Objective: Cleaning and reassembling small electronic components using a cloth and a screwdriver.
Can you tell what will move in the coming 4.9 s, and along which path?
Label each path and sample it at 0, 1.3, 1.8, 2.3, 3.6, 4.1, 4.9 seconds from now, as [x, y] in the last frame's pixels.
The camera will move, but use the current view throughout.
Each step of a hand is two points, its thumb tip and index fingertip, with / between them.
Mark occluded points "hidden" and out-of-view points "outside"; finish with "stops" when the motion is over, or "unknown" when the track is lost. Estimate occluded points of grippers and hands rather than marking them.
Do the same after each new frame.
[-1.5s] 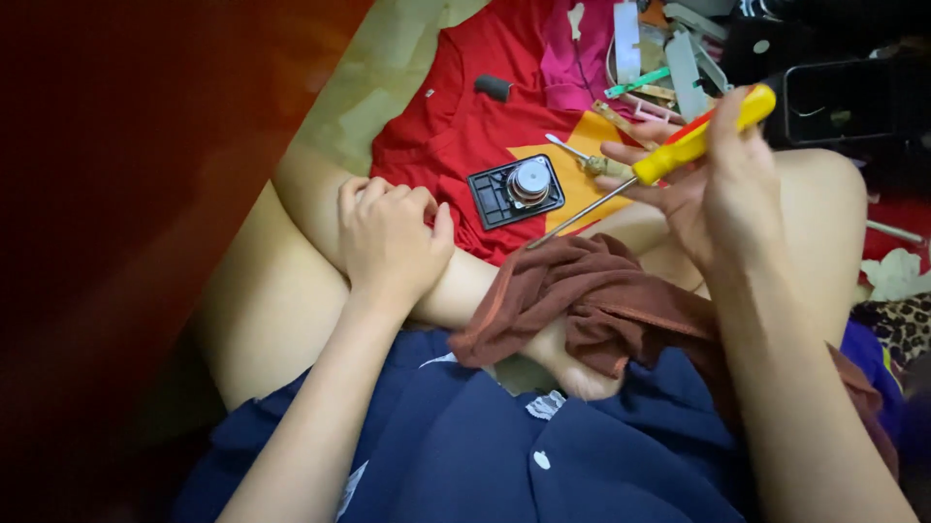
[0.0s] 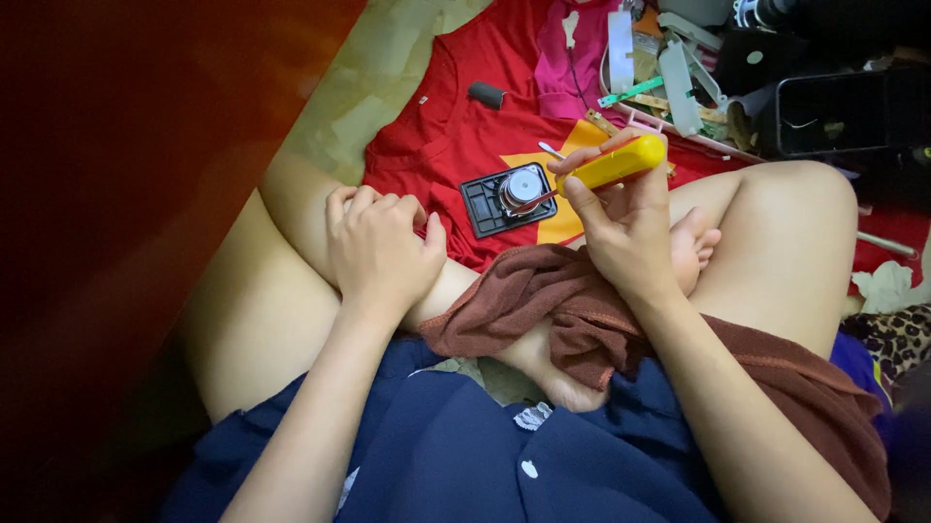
yellow and red screwdriver: [589, 173] [544, 154] [530, 177] [529, 179] [520, 173] [516, 176] [511, 178]
small speaker on black plate: [509, 199] [508, 206] [502, 216] [505, 209] [492, 215] [491, 214] [480, 219]
left hand: [437, 215]/[419, 225] [545, 190]/[535, 162] [537, 203]/[532, 197] [544, 196]/[528, 169] [532, 201]/[516, 172] [531, 199]/[509, 172] [453, 204]/[458, 175]
right hand: [571, 178]/[603, 145] [529, 186]/[541, 136] [531, 195]/[551, 167] [554, 185]/[529, 168] [557, 173]/[520, 147] [553, 174]/[521, 152] [541, 177]/[510, 167]

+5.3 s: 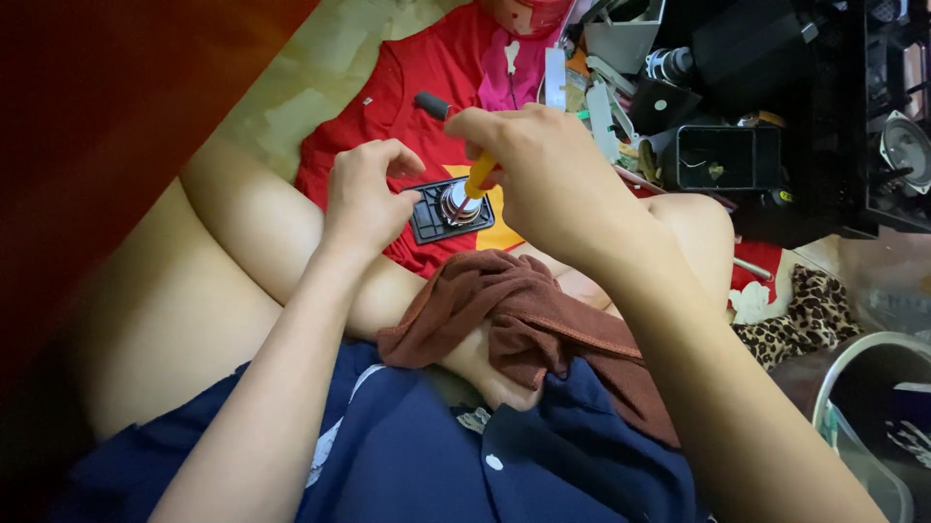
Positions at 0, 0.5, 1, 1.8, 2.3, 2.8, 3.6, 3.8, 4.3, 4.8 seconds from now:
yellow and red screwdriver: [480, 174] [478, 177] [482, 163] [483, 180] [478, 188] [485, 189] [472, 163] [499, 166] [554, 182] [581, 186]
small speaker on black plate: [449, 209] [455, 209] [450, 205] [444, 202] [443, 204] [445, 203] [445, 207] [454, 206] [466, 194] [475, 198]
left hand: [410, 200]/[415, 173] [465, 214]/[471, 168] [482, 209]/[470, 173] [484, 208]/[473, 179] [482, 212]/[469, 191] [487, 213]/[476, 185] [472, 198]/[452, 194] [444, 226]/[432, 195] [437, 221]/[431, 200] [445, 216]/[445, 207]
right hand: [506, 179]/[458, 142] [515, 181]/[452, 145] [473, 175]/[503, 165] [504, 198]/[483, 169] [509, 211]/[482, 173] [519, 209]/[489, 176] [453, 184]/[488, 169] [488, 184]/[477, 155] [512, 174]/[516, 182] [544, 171]/[542, 178]

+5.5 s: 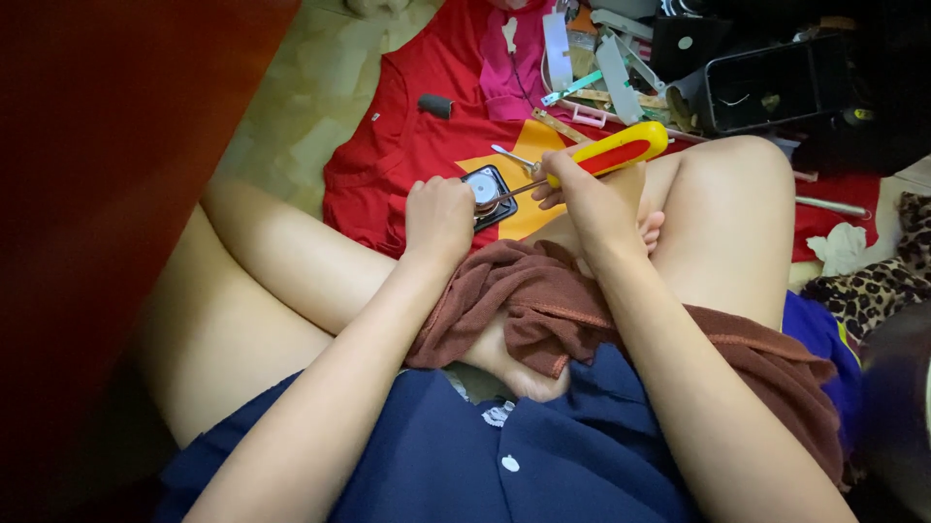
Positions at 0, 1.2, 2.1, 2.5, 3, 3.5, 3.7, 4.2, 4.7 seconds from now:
yellow and red screwdriver: [585, 164] [586, 156] [580, 159] [573, 159] [540, 133] [530, 143] [519, 157] [530, 151] [538, 155]
small speaker on black plate: [483, 198] [495, 216] [496, 217] [496, 214] [474, 211] [471, 222] [466, 218] [441, 219] [442, 218]
left hand: [462, 208]/[462, 209] [495, 229]/[490, 195] [496, 231]/[494, 195] [497, 229]/[493, 194] [525, 187]/[522, 177] [525, 183]/[514, 181] [523, 186]/[514, 184] [532, 188]/[511, 189] [537, 186]/[514, 190]
right hand: [542, 156]/[543, 165] [561, 156]/[557, 163] [558, 154]/[562, 156] [550, 154]/[549, 160] [499, 137]/[533, 140] [533, 140]/[533, 115] [568, 166]/[532, 163] [538, 159]/[551, 124] [525, 135]/[566, 101]

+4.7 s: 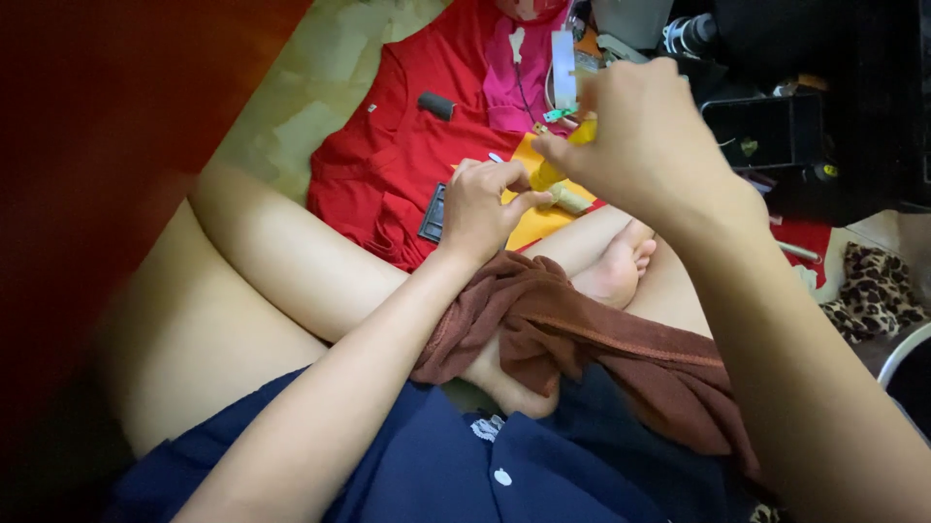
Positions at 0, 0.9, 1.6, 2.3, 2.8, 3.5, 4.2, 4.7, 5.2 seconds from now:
yellow and red screwdriver: [556, 166] [557, 158] [555, 166] [555, 168] [556, 172] [557, 164] [578, 164] [613, 140] [728, 144]
small speaker on black plate: [444, 216] [440, 220] [436, 219] [439, 220] [437, 221] [439, 218] [446, 215] [467, 220] [472, 222]
left hand: [543, 196]/[520, 196] [541, 199]/[515, 200] [535, 199]/[518, 198] [537, 201]/[517, 201] [536, 202]/[516, 202] [535, 201]/[517, 198] [531, 216]/[519, 195] [506, 218]/[496, 202] [519, 195]/[503, 193]
right hand: [547, 144]/[590, 116] [587, 168]/[578, 122] [568, 175]/[589, 114] [565, 167]/[605, 127] [567, 181]/[581, 137] [552, 154]/[606, 120] [526, 180]/[537, 179] [554, 160]/[565, 155] [678, 129]/[667, 137]

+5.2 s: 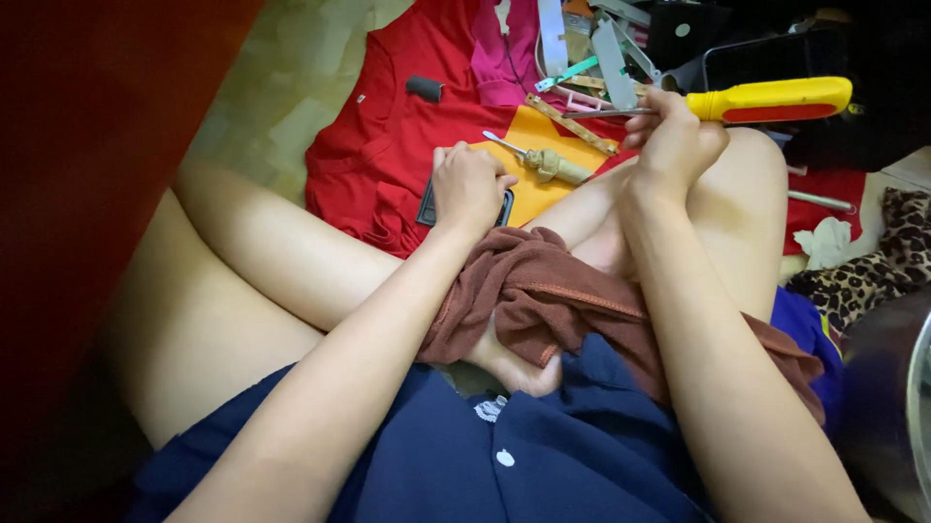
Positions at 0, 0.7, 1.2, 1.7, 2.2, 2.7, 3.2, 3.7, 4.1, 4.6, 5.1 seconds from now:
yellow and red screwdriver: [720, 105] [707, 141] [684, 144] [687, 135] [697, 134] [586, 182] [520, 188] [535, 176] [532, 178] [518, 189] [521, 184]
small speaker on black plate: [465, 208] [487, 211] [487, 211] [487, 211] [487, 211] [487, 211] [460, 204] stops
small red plastic bucket: outside outside outside outside outside [470, 25] stops
left hand: [511, 177]/[496, 175] [525, 170]/[517, 170] outside [556, 24]/[562, 3] [502, 77]/[512, 64] [435, 233]/[425, 215] [435, 216]/[431, 207] [433, 213]/[439, 206] [436, 223]/[441, 208] [426, 208]/[433, 205] [425, 201]/[434, 203]
right hand: [666, 93]/[655, 103] [644, 138]/[651, 141] [643, 138]/[635, 148] [646, 132]/[639, 143] [646, 135]/[647, 142] [528, 170]/[528, 188] [471, 198]/[476, 204] [473, 180]/[480, 187] [466, 178]/[481, 187] [470, 199]/[469, 200] [474, 199]/[475, 204]

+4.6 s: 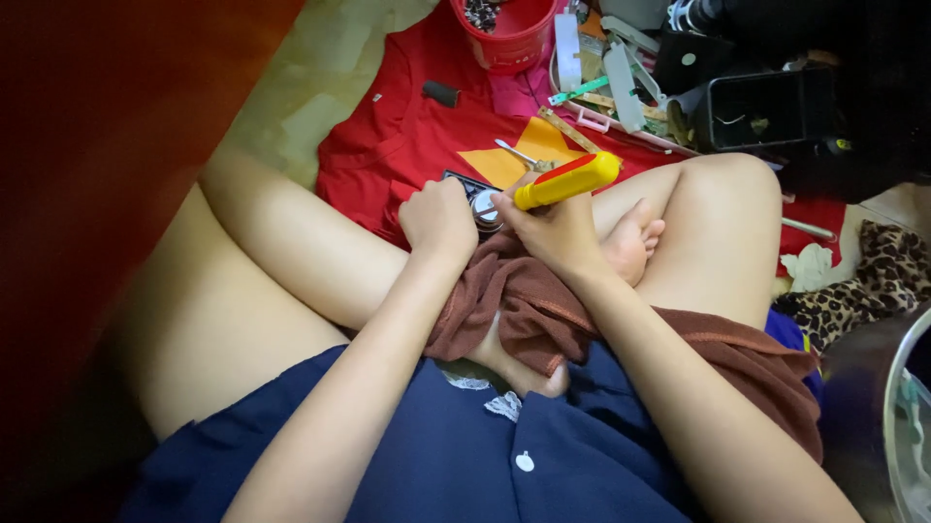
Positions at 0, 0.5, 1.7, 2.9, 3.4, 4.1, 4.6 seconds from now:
yellow and red screwdriver: [543, 190] [546, 186] [548, 187] [551, 185] [543, 188] [550, 184] [568, 173]
right hand: [496, 199]/[495, 199] [500, 199]/[500, 203] [503, 200]/[504, 204] [507, 198]/[507, 201] [502, 203]/[502, 198] [508, 201]/[507, 194] [511, 184]/[514, 185]

